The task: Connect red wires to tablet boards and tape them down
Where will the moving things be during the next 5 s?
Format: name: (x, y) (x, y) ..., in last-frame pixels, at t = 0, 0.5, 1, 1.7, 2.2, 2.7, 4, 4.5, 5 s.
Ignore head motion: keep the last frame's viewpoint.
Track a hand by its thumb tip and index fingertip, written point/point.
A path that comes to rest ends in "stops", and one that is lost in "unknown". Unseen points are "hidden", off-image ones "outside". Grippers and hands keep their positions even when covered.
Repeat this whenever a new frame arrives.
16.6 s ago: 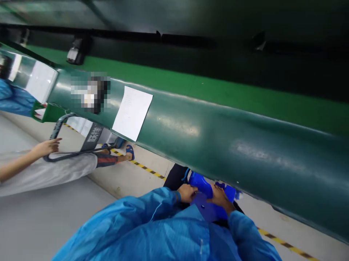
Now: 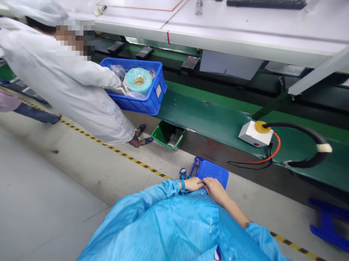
right hand: (205, 186)/(203, 186) (201, 177)/(199, 179) (198, 175)/(197, 178) stops

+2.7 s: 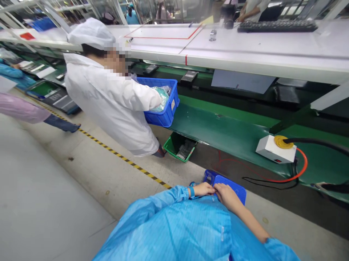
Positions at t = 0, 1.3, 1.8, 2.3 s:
left hand: (217, 191)/(212, 195) (198, 180)/(195, 181) (198, 182)/(195, 182) (202, 185)/(199, 184)

